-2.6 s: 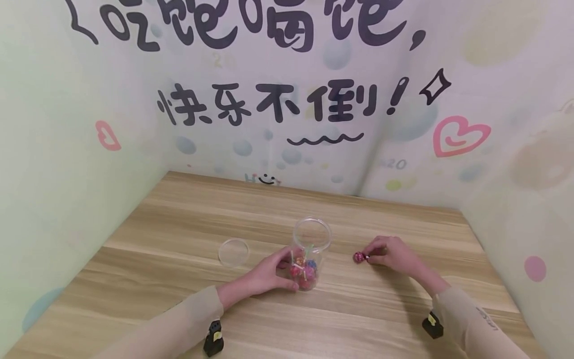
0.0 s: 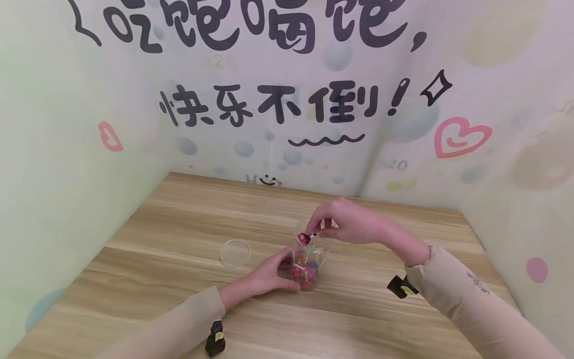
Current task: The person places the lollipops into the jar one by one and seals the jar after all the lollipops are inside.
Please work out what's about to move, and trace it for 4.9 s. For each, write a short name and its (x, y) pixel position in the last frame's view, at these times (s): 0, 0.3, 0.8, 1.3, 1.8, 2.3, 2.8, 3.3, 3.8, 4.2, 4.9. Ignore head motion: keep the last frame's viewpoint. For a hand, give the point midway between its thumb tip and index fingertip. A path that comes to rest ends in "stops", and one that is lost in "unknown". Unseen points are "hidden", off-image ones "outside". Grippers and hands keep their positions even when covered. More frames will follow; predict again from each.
left hand: (302, 269) (301, 269) (301, 270) (301, 269) (301, 270) (302, 270) (301, 269) (301, 270) (291, 262) (269, 249) (236, 241)
right hand: (312, 236) (310, 239) (310, 239) (307, 239) (305, 235) (315, 225) (332, 223) (339, 233) (330, 251) (320, 261) (312, 268)

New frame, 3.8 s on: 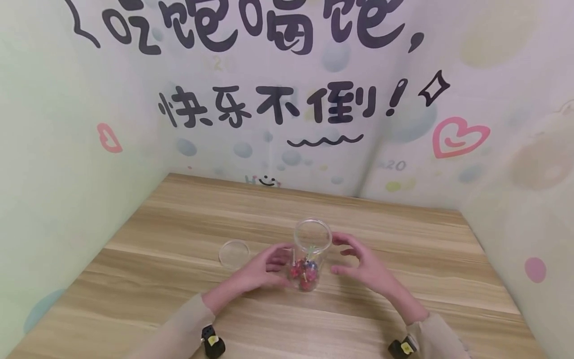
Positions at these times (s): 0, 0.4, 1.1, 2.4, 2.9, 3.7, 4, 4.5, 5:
round clear plastic lid: (234, 253) (234, 253) (234, 253) (233, 251) (242, 240) (257, 227) (260, 224) (265, 218) (285, 212)
left hand: (290, 262) (268, 250) (235, 242) (236, 251) (242, 239) (258, 226) (261, 223) (269, 215) (287, 212)
right hand: (329, 251) (320, 261) (312, 268) stops

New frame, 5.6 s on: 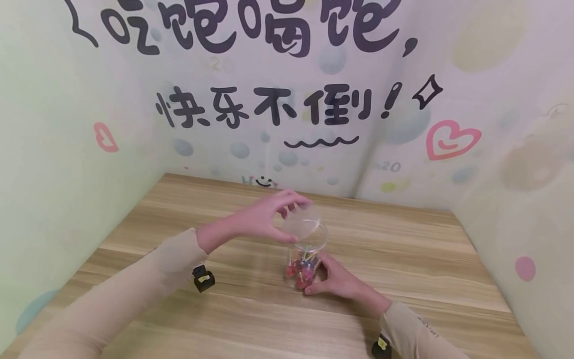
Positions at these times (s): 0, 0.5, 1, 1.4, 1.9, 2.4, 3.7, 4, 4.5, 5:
round clear plastic lid: (301, 221) (308, 232) stops
left hand: (304, 222) (312, 232) (311, 233) (311, 233) (307, 231) (307, 234) stops

